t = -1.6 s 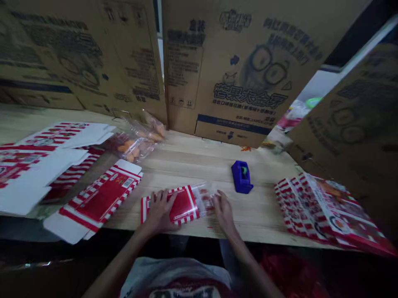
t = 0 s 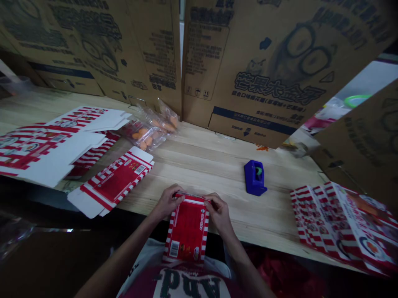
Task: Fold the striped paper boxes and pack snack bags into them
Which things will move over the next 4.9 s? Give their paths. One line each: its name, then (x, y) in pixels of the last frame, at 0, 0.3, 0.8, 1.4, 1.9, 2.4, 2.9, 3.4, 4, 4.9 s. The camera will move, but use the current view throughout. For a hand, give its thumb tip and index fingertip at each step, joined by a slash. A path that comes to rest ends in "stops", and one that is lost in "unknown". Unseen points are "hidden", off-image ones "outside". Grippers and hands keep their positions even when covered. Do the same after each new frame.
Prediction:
left hand: (185, 197)/(186, 194) (184, 196)/(186, 200) (184, 198)/(185, 200) (190, 196)/(188, 198) (190, 196)/(188, 199) (195, 198)/(192, 199) (202, 198)/(200, 200) stops
right hand: (206, 201)/(203, 201) (205, 202)/(203, 202) (206, 201)/(204, 202) (262, 186)/(263, 182) (265, 185)/(263, 187) (261, 197)/(260, 201) (204, 205)/(210, 202) (209, 206)/(209, 200) (208, 204)/(207, 210) (207, 198)/(210, 200)

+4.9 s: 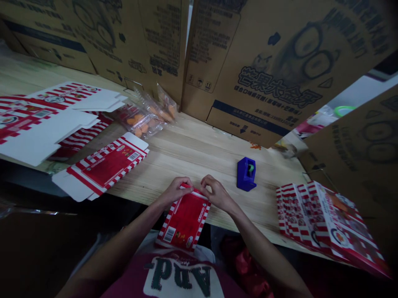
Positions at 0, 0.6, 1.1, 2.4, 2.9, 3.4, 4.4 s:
red striped paper box: (185, 218) (187, 218) (188, 217) (200, 184) (378, 218) (353, 211) (353, 211)
red striped paper box: (105, 166) (105, 166) (105, 166) (111, 164) (124, 162) (142, 159) (193, 198)
left hand: (194, 189)/(191, 191) (196, 190)/(192, 191) (196, 192)/(193, 192) (125, 169)/(113, 151) unknown
right hand: (201, 189)/(204, 190) (197, 194)/(203, 192) (200, 193)/(203, 192) (194, 199)/(200, 173) (351, 214)/(388, 214) (232, 189)/(234, 176) (204, 186)/(203, 181)

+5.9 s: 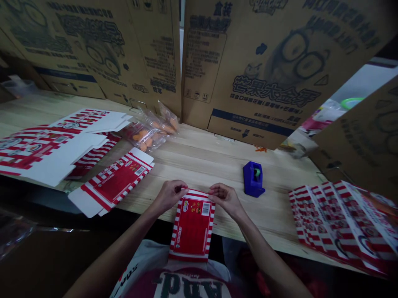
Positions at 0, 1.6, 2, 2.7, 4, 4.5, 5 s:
red striped paper box: (193, 227) (177, 212) (166, 220) (171, 228) (165, 200) stops
clear snack bag: (164, 120) (164, 120) (164, 120) (164, 120) (164, 119) (179, 134) (206, 150)
clear snack bag: (144, 135) (144, 135) (144, 135) (144, 135) hidden (162, 145) (188, 147)
left hand: (187, 190)/(188, 190) (184, 178)/(182, 176) (187, 185)/(186, 186) (192, 200)/(194, 199) unknown

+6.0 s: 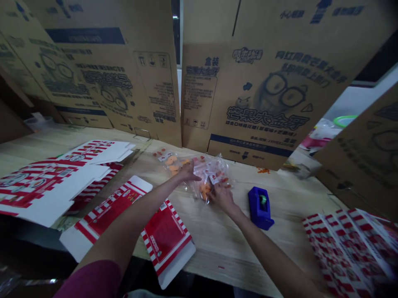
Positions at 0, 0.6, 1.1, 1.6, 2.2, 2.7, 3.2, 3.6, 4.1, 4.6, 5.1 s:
red striped paper box: (165, 238) (165, 238) (162, 234) (172, 241) (168, 245) (170, 248) (171, 251) (171, 251) (174, 251) (176, 249) (194, 265)
clear snack bag: (211, 180) (216, 189) (211, 197) (206, 196) (206, 205) (235, 277) (227, 261) (226, 260) (203, 256) hidden hidden
clear snack bag: (194, 178) hidden hidden hidden hidden (211, 198) stops
left hand: (201, 178)/(197, 163) (207, 206)/(210, 191) (150, 255)/(180, 223) (160, 266)/(193, 229) (168, 278)/(186, 227) (176, 275)/(184, 228) (179, 279)/(189, 231) (180, 288)/(189, 231) (184, 287)/(192, 232) (186, 277)/(186, 225) (181, 244)/(175, 215)
right hand: (209, 192)/(212, 187) (195, 227)/(197, 208) (214, 206)/(210, 203) (189, 173)/(191, 173) (219, 180)/(216, 181) (233, 225)/(227, 220) (208, 246)/(199, 240) (252, 235)/(251, 231) (210, 243)/(205, 238) (212, 249)/(215, 241) (211, 240)/(218, 221)

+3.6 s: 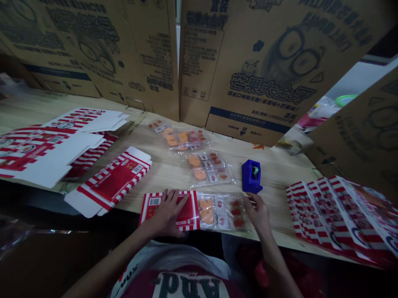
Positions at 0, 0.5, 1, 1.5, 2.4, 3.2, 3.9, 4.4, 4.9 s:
red striped paper box: (170, 211) (172, 211) (174, 209) (190, 220) (183, 231) (184, 232) (183, 231) stops
clear snack bag: (221, 212) (202, 209) hidden hidden hidden hidden hidden hidden hidden
left hand: (179, 236)/(187, 196) (182, 235)/(189, 196) (184, 228)/(184, 190) (180, 203)/(174, 181) (176, 201)/(178, 194) (175, 196)/(175, 200) (176, 199)/(177, 203) (183, 198)/(183, 199) (183, 196)/(182, 200)
right hand: (242, 198)/(241, 195) (205, 204)/(201, 200) (207, 207)/(210, 202) (207, 201)/(214, 187) (200, 203)/(196, 199) (198, 198)/(200, 202) (208, 202)/(207, 193) (257, 180)/(256, 185) unknown

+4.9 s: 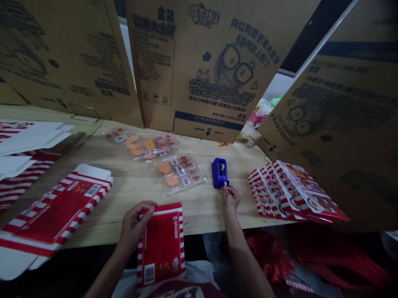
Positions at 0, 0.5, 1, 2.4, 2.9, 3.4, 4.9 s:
red striped paper box: (161, 244) (168, 243) (166, 248) hidden (361, 177) (279, 183) (279, 183)
red striped paper box: (55, 215) (55, 215) (55, 215) (55, 215) (55, 215) (84, 192) (165, 227)
left hand: (154, 208)/(153, 213) (164, 206)/(164, 212) (163, 208)/(164, 213) unknown

